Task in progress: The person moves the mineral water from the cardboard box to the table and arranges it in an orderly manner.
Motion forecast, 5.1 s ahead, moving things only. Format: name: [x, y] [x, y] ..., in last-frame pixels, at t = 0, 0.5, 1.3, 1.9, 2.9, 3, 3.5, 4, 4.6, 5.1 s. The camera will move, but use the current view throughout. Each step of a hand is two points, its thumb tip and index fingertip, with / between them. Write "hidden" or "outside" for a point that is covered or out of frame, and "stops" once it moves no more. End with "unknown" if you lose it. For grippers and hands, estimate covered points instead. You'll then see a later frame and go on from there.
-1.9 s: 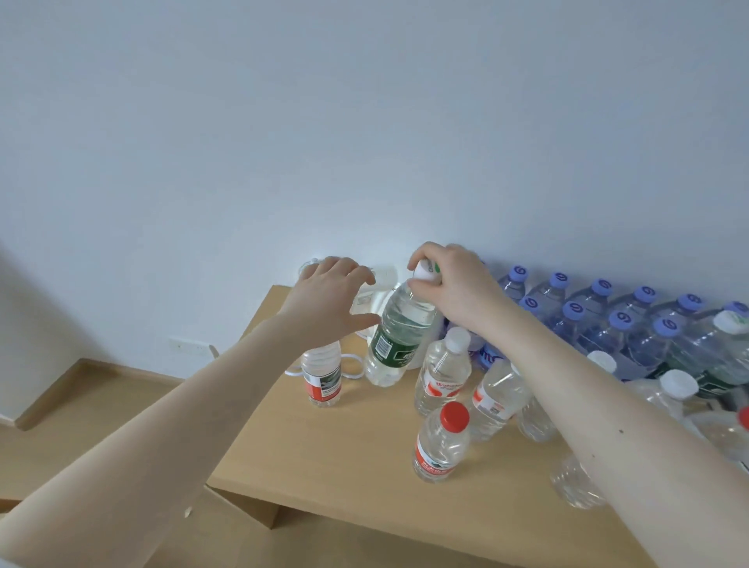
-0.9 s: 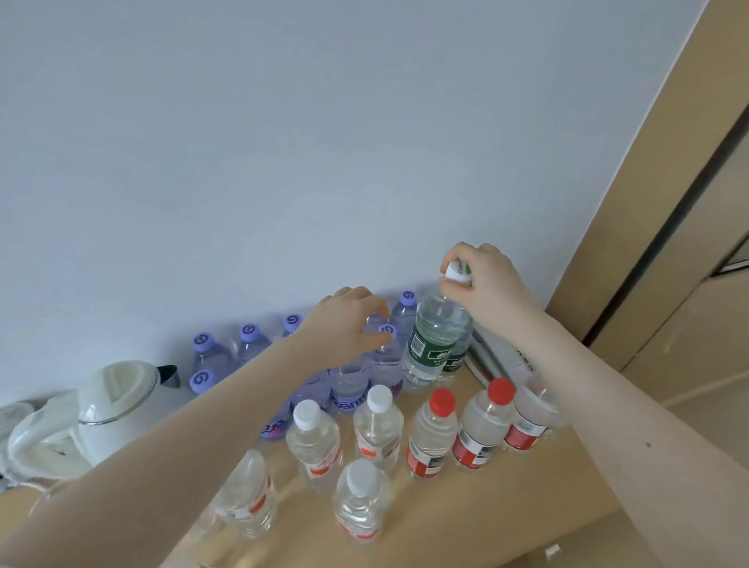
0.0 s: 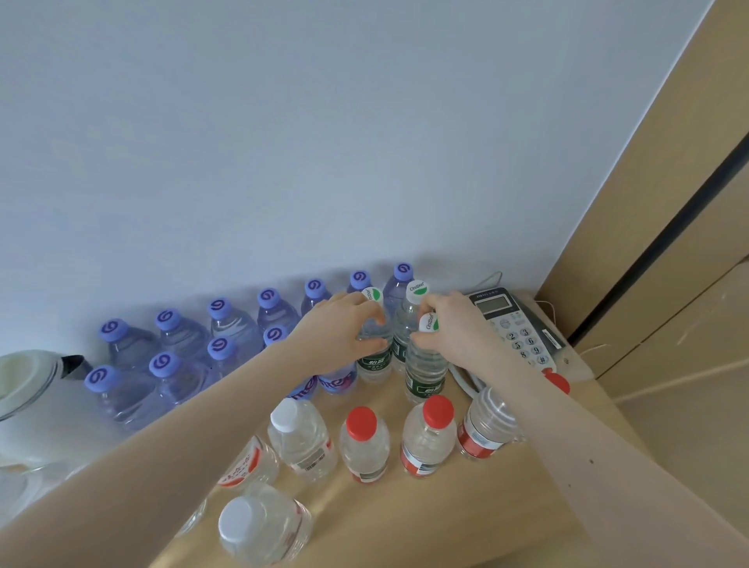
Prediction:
white-capped water bottle with red label: [302, 438] [302, 438] [302, 438] [288, 442] [361, 380] [370, 376] [383, 377] [386, 377] [390, 376] [388, 360]
white-capped water bottle with red label: [246, 463] [246, 463] [246, 463] [241, 452] [305, 411] [315, 406] [337, 388] [342, 387] [347, 385] [331, 394]
left hand: [385, 337]/[381, 318] [371, 346]/[369, 323] [217, 427]/[227, 391] [209, 448]/[224, 411] [293, 388]/[306, 385] [304, 382]/[318, 382] [321, 364]/[344, 372] [337, 355]/[343, 350] [339, 352]/[342, 348] [343, 364]/[353, 324]
right hand: [415, 336]/[421, 322] [406, 323]/[420, 302] [254, 420]/[266, 408] [268, 432]/[280, 399] [353, 370]/[352, 351] [365, 362]/[364, 347] [379, 339]/[392, 336] [380, 338]/[387, 330] [386, 338]/[391, 326] [374, 328]/[386, 324]

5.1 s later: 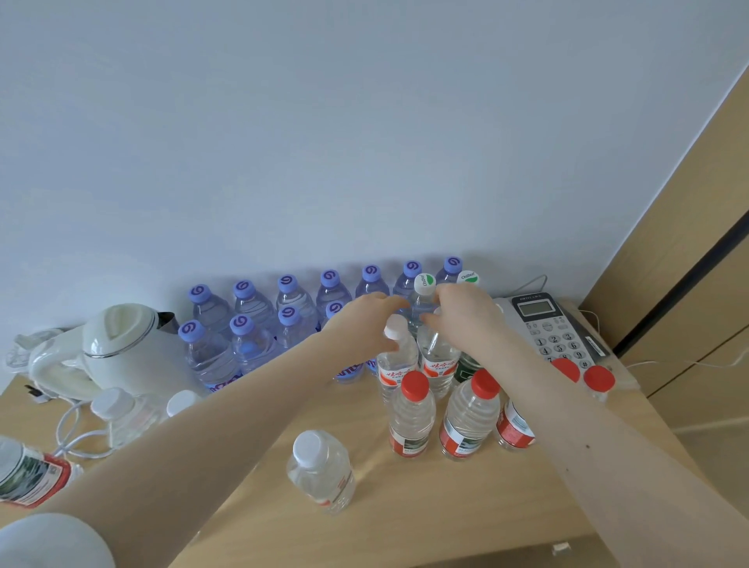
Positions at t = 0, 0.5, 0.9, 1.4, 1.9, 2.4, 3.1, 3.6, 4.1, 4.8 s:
white-capped water bottle with red label: [187, 408] [187, 408] [187, 408] [177, 450] [242, 421] [327, 382] [335, 375] [343, 372] [351, 368] [350, 370]
white-capped water bottle with red label: [129, 419] [129, 419] [129, 419] [113, 445] [160, 431] [257, 395] [278, 384] [289, 382] [307, 374] [301, 376]
left hand: [398, 336]/[408, 304] [252, 302]/[257, 279] [131, 368]/[142, 343] [126, 412]/[144, 389] [180, 392]/[191, 376] [265, 364]/[277, 359] [293, 350]/[285, 339] [288, 360]/[310, 344] [310, 341]/[312, 335] [303, 346]/[309, 333]
right hand: [427, 308]/[438, 306] [266, 300]/[277, 283] [156, 371]/[171, 357] [185, 417]/[183, 397] [239, 384]/[250, 372] [324, 353]/[322, 345] [336, 337]/[340, 331] [345, 334]/[324, 331] [353, 325]/[343, 330] [345, 329]/[331, 328]

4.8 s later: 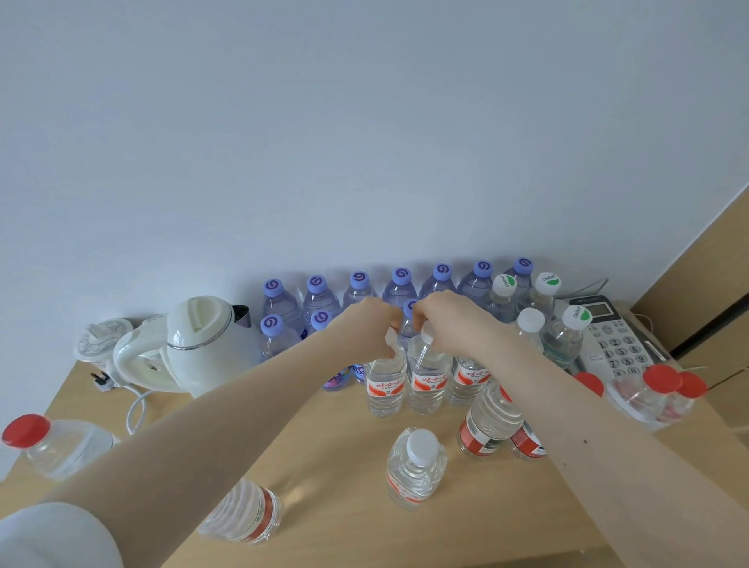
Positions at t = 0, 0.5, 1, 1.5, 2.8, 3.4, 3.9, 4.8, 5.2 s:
white-capped water bottle with red label: [415, 465] [415, 465] [415, 465] [412, 471] [343, 387] [333, 390] [342, 359] stops
red-capped water bottle: [489, 419] [489, 419] [489, 419] [489, 419] [489, 419] [489, 419] [489, 419] [489, 419] [512, 430]
red-capped water bottle: [534, 434] [534, 434] [534, 434] [534, 434] [534, 434] [534, 434] [534, 434] [534, 434] [573, 427]
left hand: [391, 344]/[393, 331] [396, 353]/[393, 316] [342, 382]/[336, 341] [327, 467]/[320, 415] [284, 383]/[283, 353] [254, 389]/[255, 354] [153, 489]/[145, 436] [511, 449]/[513, 399] [533, 404]/[534, 369]
right hand: [436, 329]/[417, 327] [431, 333]/[415, 312] [383, 395]/[386, 374] [401, 464]/[400, 438] [328, 364]/[317, 355] [307, 362]/[303, 342] [213, 445]/[210, 413] [564, 419]/[562, 381] [577, 393]/[565, 356]

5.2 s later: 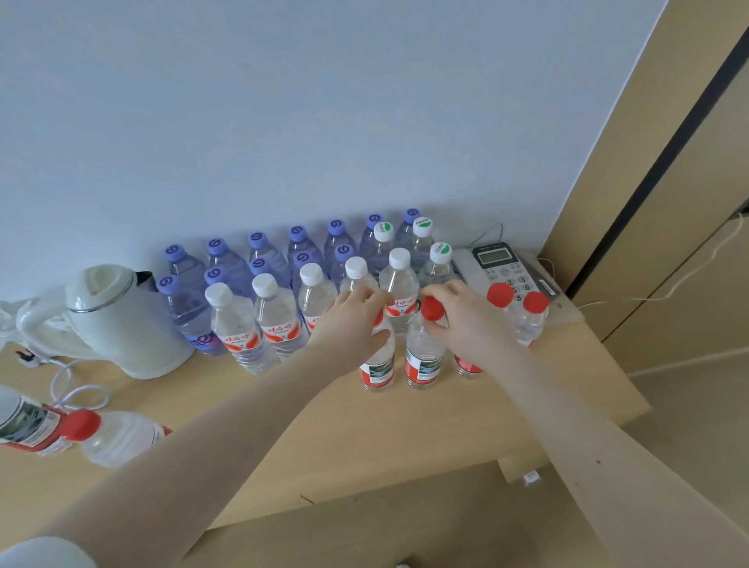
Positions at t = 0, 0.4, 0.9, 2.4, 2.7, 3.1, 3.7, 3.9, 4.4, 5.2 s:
red-capped water bottle: [377, 354] [369, 355] [257, 375] [168, 348] [169, 345] [162, 331] stops
red-capped water bottle: [425, 344] [424, 350] [332, 358] [207, 369] [206, 369] [185, 378] [168, 384] [169, 386] [170, 388] [178, 385]
small red-capped water bottle: [115, 437] [115, 437] [115, 437] [115, 437] [115, 437] [115, 437] [115, 437] [115, 437] [115, 437] [121, 455]
left hand: [387, 326]/[391, 298] [364, 322]/[367, 312] [255, 321]/[249, 323] [162, 318]/[172, 303] [165, 314]/[173, 297] [135, 328]/[136, 301] [110, 343]/[115, 319] [114, 349]/[120, 324] [92, 356]/[95, 331] outside
right hand: [422, 313]/[419, 285] [415, 322]/[410, 303] [305, 324]/[311, 319] [179, 344]/[184, 332] [175, 345]/[181, 332] [151, 357]/[154, 343] [115, 356]/[138, 342] [124, 369]/[131, 349] [141, 357]/[135, 342] [43, 452]/[53, 424]

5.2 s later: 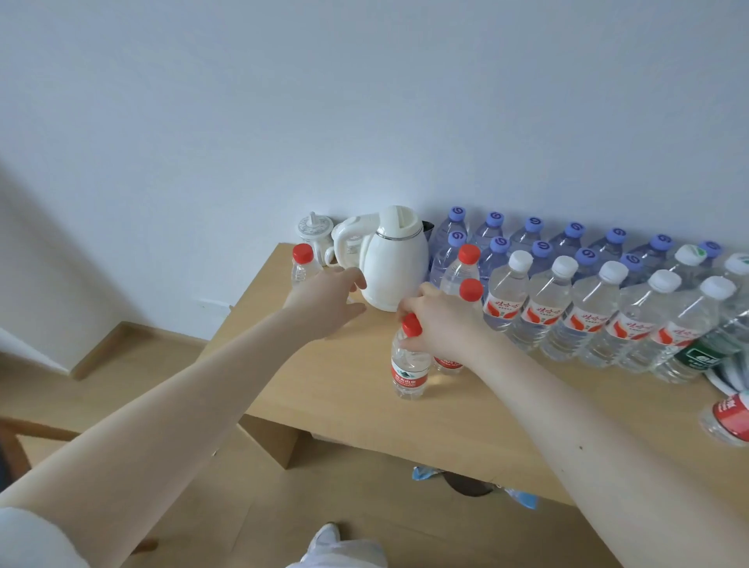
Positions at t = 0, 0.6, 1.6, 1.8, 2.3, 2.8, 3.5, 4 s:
small red-capped water bottle: [410, 360] [364, 342] [348, 340] [346, 326] stops
red-capped water bottle: [305, 267] [305, 267] [254, 288] [251, 318] [389, 455] [527, 380] [509, 338] [509, 335]
left hand: [363, 301]/[361, 284] [293, 267]/[305, 244] [266, 241]/[248, 233] [259, 267]/[259, 266] [395, 440]/[396, 415] [549, 356]/[543, 339] [535, 306]/[530, 298] [565, 287]/[549, 271]
right hand: [401, 332]/[400, 314] [353, 307]/[350, 302] [301, 277]/[311, 267] [303, 303]/[312, 292] [446, 456]/[451, 428] [601, 408]/[600, 400] [592, 340]/[589, 336] [580, 331]/[577, 326]

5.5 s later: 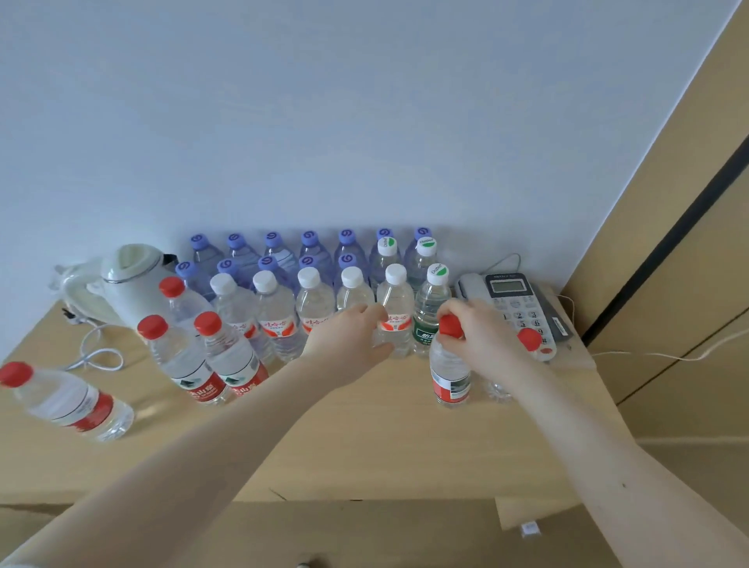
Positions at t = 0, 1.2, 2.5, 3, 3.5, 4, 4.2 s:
small red-capped water bottle: [70, 402] [70, 402] [70, 402] [70, 402] [59, 423] [197, 409] [286, 394]
red-capped water bottle: [449, 362] [263, 356] [244, 360] stops
left hand: [392, 338]/[384, 315] [212, 312]/[213, 286] [187, 311]/[187, 285] [35, 375]/[38, 350] [28, 398]/[26, 380] [181, 391]/[163, 370] [273, 370]/[267, 350]
right hand: [438, 336]/[436, 318] [239, 314]/[273, 317] [193, 300]/[209, 279] [45, 360]/[53, 335] [60, 393]/[61, 364] [230, 358]/[229, 330] [318, 348]/[319, 322]

